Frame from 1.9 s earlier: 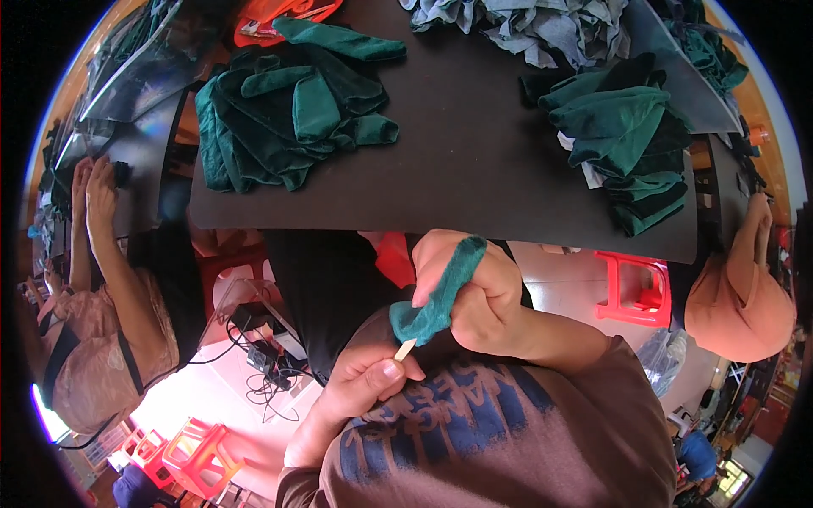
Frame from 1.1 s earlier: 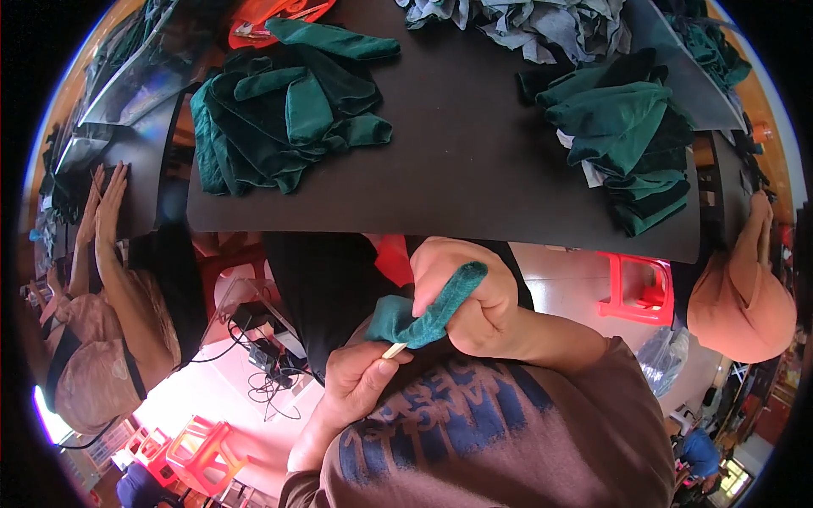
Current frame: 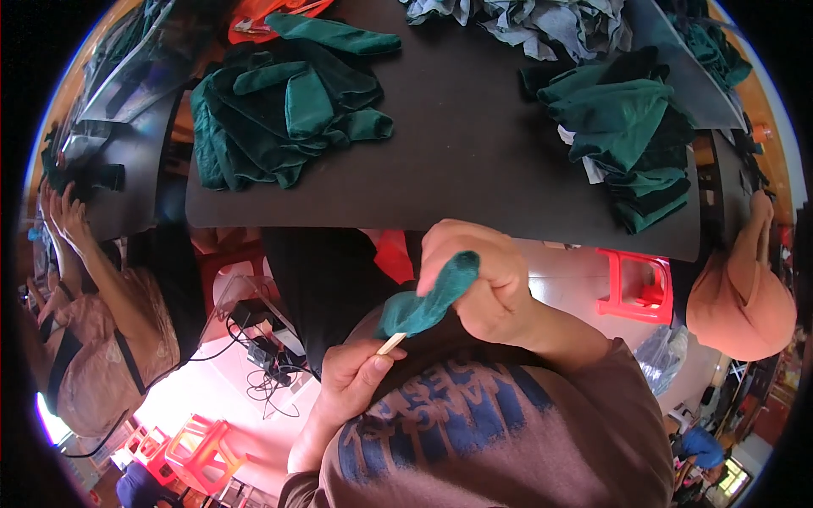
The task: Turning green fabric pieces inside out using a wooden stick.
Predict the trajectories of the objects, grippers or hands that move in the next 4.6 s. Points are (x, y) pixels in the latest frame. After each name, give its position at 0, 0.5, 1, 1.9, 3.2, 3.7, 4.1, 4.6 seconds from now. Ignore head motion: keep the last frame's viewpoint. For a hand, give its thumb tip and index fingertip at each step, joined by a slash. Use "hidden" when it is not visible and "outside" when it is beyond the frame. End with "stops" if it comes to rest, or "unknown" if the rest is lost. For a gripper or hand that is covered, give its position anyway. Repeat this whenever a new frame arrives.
wooden stick: (391, 343) (392, 354) (384, 345) (389, 351) (407, 260) (361, 255) (326, 255) (343, 183)
green velvet fabric piece: (432, 301) (430, 315) (422, 296) (436, 297) (691, 23) (607, 63) stops
green velvet fabric piece: (306, 104) (306, 104) (306, 104) (306, 104) (306, 104) (306, 104) (294, 93) (326, 234)
left hand: (385, 358)/(399, 356) (390, 365)/(404, 360) (376, 362)/(399, 363) (386, 365)/(402, 364) (384, 322)/(396, 328) (364, 320)/(380, 319) (342, 317)/(357, 315) (342, 285)/(368, 270)
right hand: (445, 271)/(430, 288) (432, 297)/(420, 307) (435, 301)/(414, 295) (407, 333)/(406, 324) (680, 27)/(689, 40) (452, 89)/(450, 46) (301, 131)/(305, 118) (372, 306)/(360, 283)

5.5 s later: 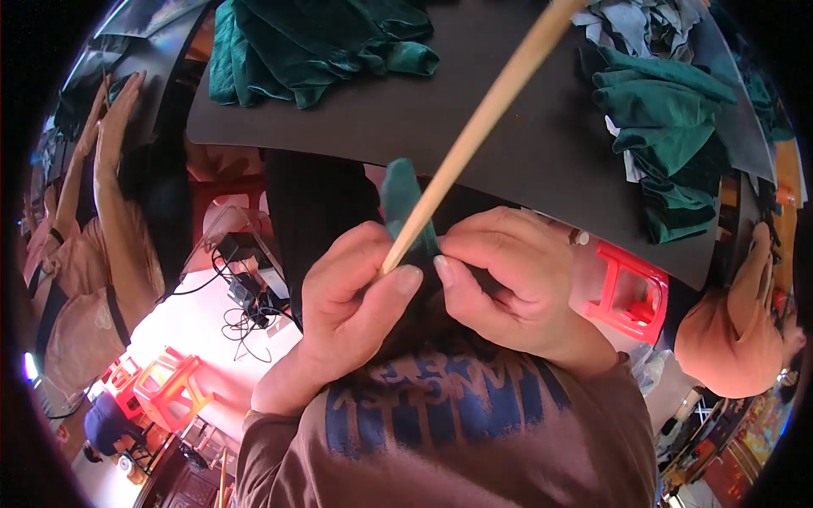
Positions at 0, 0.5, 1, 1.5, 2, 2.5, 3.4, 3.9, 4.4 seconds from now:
wooden stick: (473, 137) (388, 142) (369, 138) (475, 216) (449, 244) (402, 263) (401, 286) (394, 281) (379, 277)
green velvet fabric piece: (404, 210) (414, 222) (432, 248) (479, 180) (530, 154) (461, 184) (489, 210) (465, 224) (455, 236)
left hand: (408, 278)/(416, 257) (411, 267)/(399, 269) (399, 246)/(393, 265) (392, 299)/(411, 305) (395, 306)/(403, 308) (387, 300)/(411, 318) (387, 312)/(408, 328) (378, 309)/(402, 323) (374, 297)/(383, 293)
right hand: (444, 264)/(450, 248) (450, 271)/(460, 258) (465, 266)/(470, 253) (519, 209)/(521, 210) (572, 182)/(570, 182) (458, 256)/(471, 247) (441, 232)/(458, 207) (500, 227)/(464, 205) (474, 231)/(469, 207)

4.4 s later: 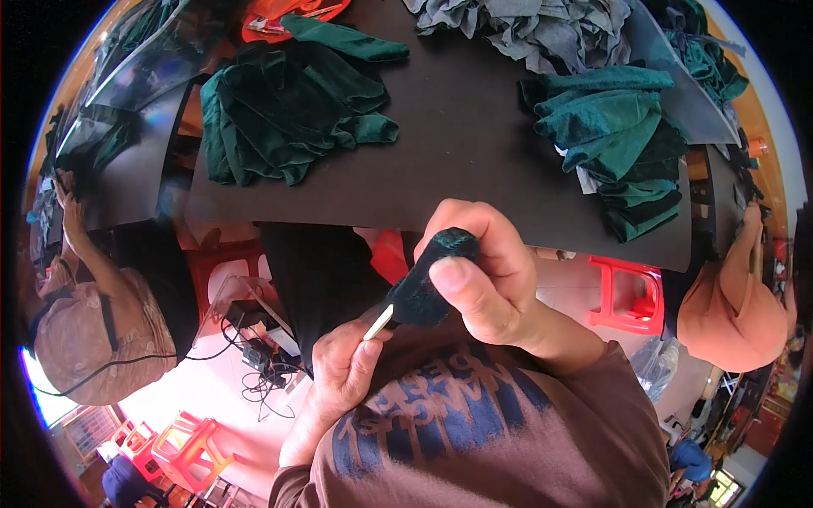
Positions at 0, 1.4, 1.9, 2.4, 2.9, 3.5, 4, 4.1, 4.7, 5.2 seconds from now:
wooden stick: (379, 323) (394, 335) (395, 330) (394, 337) (396, 325) (396, 332) (389, 324) (397, 324) (390, 327) (372, 331)
green velvet fabric piece: (426, 279) (433, 287) (448, 282) (432, 286) (452, 280) (432, 281) (433, 279) (432, 291) (431, 297) (425, 279)
left hand: (376, 340)/(384, 336) (383, 354)/(404, 365) (384, 350)/(400, 356) (376, 350)/(401, 375) (387, 346)/(401, 357) (385, 349)/(405, 366) (386, 342)/(397, 351) (388, 342)/(398, 350) (384, 341)/(389, 342) (375, 349)/(384, 349)
right hand: (438, 273)/(433, 255) (449, 280)/(444, 283) (473, 260)/(457, 267) (443, 278)/(455, 289) (480, 253)/(458, 264) (444, 282)/(449, 287) (444, 262)/(452, 257) (440, 266)/(439, 256) (422, 284)/(424, 272) (415, 312)/(403, 281)

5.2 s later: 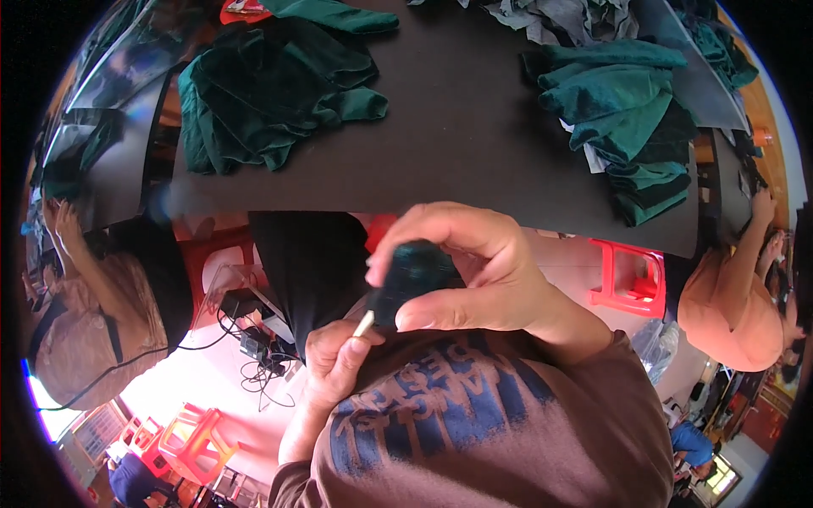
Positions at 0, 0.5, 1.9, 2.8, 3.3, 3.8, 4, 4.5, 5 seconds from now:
wooden stick: (365, 324) (361, 322) (370, 328) (385, 325) (385, 325) (357, 280) (352, 300) (388, 319) (384, 324)
green velvet fabric piece: (414, 277) (398, 268) (412, 278) (428, 258) (422, 268) (377, 235) (365, 231) (414, 255) (406, 255)
left hand: (367, 343)/(377, 341) (360, 337)/(371, 337) (368, 342)/(374, 338) (378, 341)/(380, 337) (383, 340)/(387, 337) (350, 314)/(370, 329) (341, 317)/(366, 335) (373, 342)/(395, 356) (374, 344)/(398, 358)
right hand: (405, 314)/(390, 280) (402, 279)/(415, 259) (396, 299)/(389, 276) (404, 276)/(407, 251) (393, 289)/(394, 268) (389, 350)/(380, 337) (383, 380)/(370, 355) (421, 285)/(389, 238) (411, 287)/(406, 290)

